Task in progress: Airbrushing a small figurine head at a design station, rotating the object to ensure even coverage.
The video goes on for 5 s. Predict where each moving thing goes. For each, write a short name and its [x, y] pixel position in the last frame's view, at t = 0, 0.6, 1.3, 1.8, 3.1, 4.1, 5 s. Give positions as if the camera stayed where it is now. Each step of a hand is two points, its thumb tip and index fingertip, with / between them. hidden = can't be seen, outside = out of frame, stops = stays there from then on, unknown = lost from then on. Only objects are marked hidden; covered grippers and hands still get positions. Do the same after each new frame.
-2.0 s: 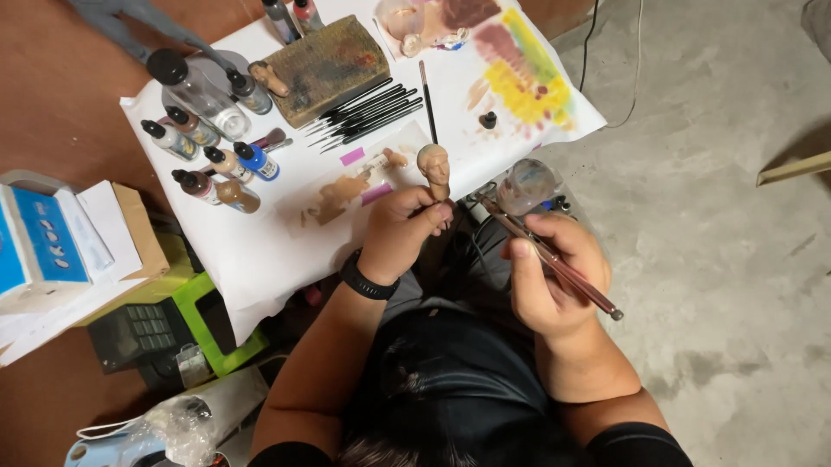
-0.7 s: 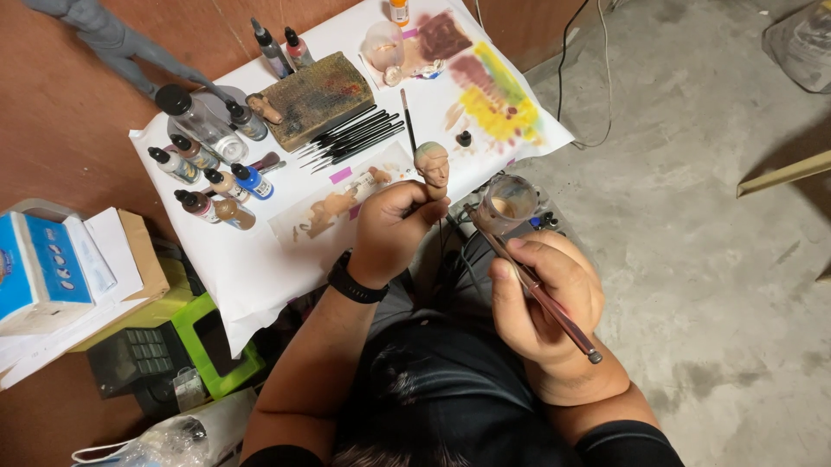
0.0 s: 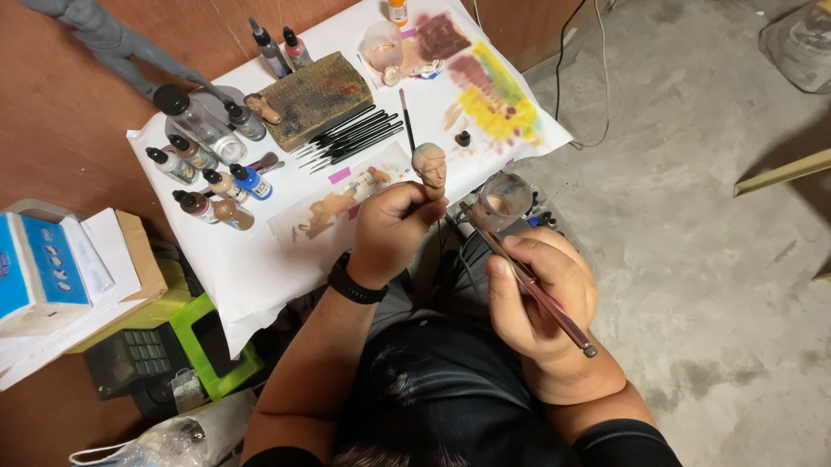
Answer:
small figurine head on a stick: [430, 169] [428, 169] [428, 169] [417, 170] [399, 179] stops
red-handled airbrush with paint cup: [522, 272] [523, 271] [523, 269] [530, 255] [507, 205] stops
left hand: [448, 202]/[437, 215] [445, 200]/[437, 213] [446, 202]/[437, 214] [437, 201]/[429, 216] [414, 208]/[410, 221] stops
right hand: [497, 256]/[509, 244] [497, 254]/[513, 243] [496, 254]/[512, 242] [512, 245]/[523, 231] [497, 196]/[506, 183] stops

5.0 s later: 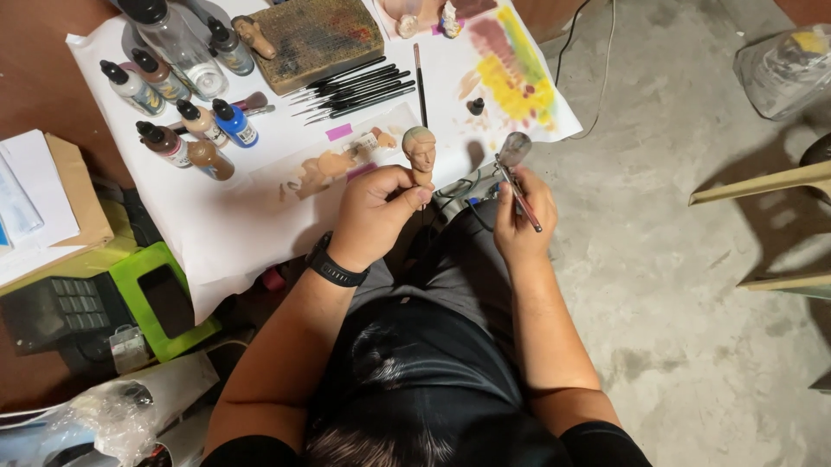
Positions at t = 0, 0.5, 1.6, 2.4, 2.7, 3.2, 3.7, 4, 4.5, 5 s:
red-handled airbrush with paint cup: [517, 192] [547, 185] [532, 190] [535, 189] [533, 189] [533, 191] [541, 194] [540, 195] [553, 208] [549, 251]
right hand: [503, 183]/[517, 171] [540, 180]/[550, 164] [520, 182]/[529, 181] [524, 178]/[533, 180] [522, 181]/[531, 182] [523, 183]/[533, 184] [531, 187]/[541, 182] [528, 187]/[540, 184] [542, 201]/[556, 187] [536, 247]/[550, 231]

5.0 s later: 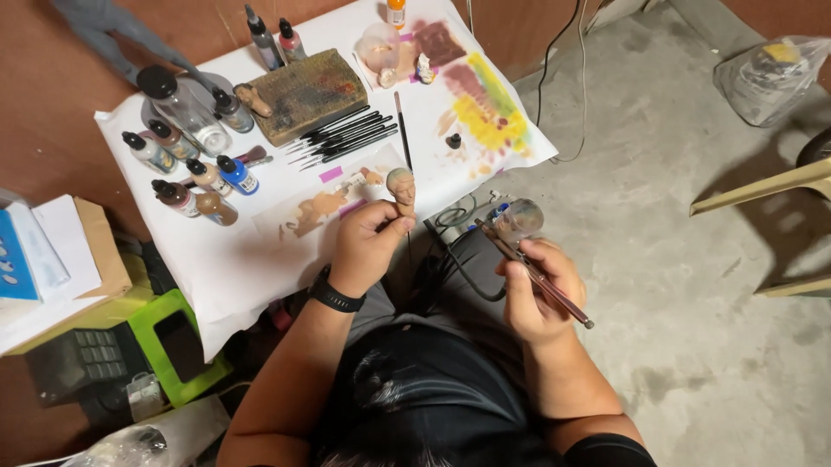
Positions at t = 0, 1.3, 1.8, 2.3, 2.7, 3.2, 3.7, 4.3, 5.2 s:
small figurine head on a stick: [403, 189] [422, 194] [419, 191] [411, 185] [417, 188] stops
red-handled airbrush with paint cup: [527, 266] [517, 277] [511, 278] [507, 276] [507, 270] [498, 268] [494, 269] stops
right hand: [514, 263]/[526, 247] [496, 268]/[510, 256] [491, 271]/[505, 258] [488, 270]/[501, 257] [486, 261]/[499, 248] [478, 261]/[491, 250] stops

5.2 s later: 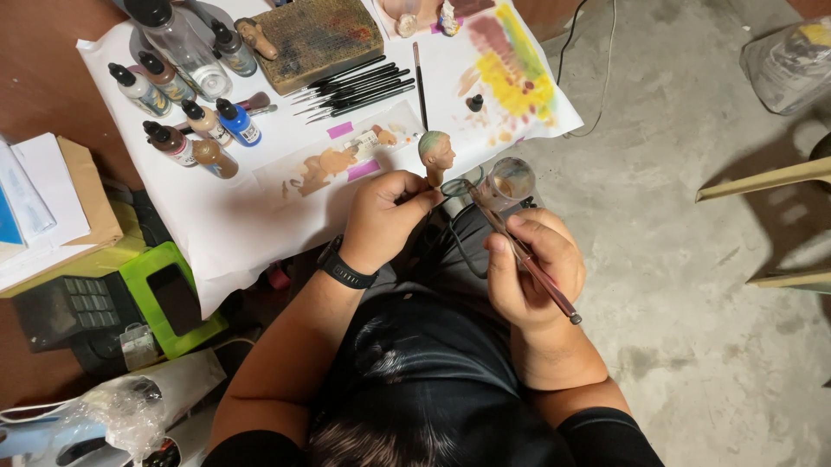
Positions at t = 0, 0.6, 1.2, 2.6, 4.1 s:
red-handled airbrush with paint cup: [515, 245] [515, 244] [556, 216] [509, 245] [512, 251]
right hand: [498, 233]/[514, 224] [497, 233]/[513, 224] [542, 206]/[555, 196] [492, 231]/[506, 223] [490, 236]/[507, 226]

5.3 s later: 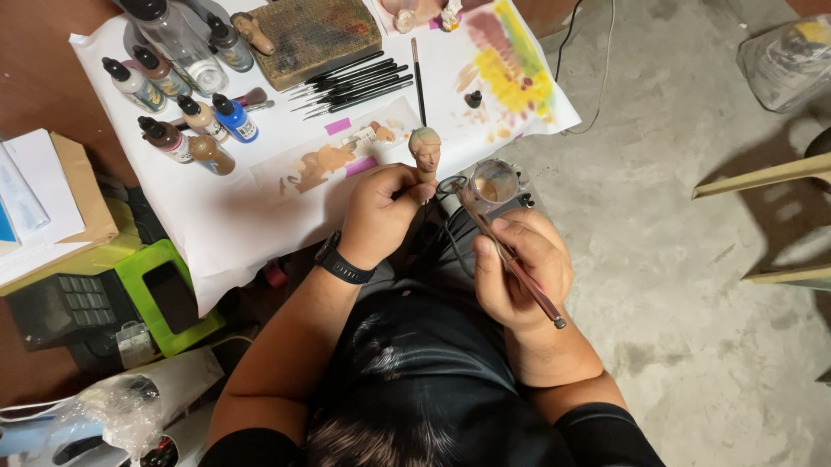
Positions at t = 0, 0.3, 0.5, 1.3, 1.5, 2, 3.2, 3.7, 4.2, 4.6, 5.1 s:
small figurine head on a stick: [425, 152] [426, 151] [426, 152] [414, 139] [407, 131] [416, 132] [428, 137] stops
left hand: [434, 183]/[422, 197] [434, 182]/[421, 197] [434, 182]/[423, 197] [428, 178]/[424, 194] [423, 171]/[422, 185] [430, 168]/[428, 180] stops

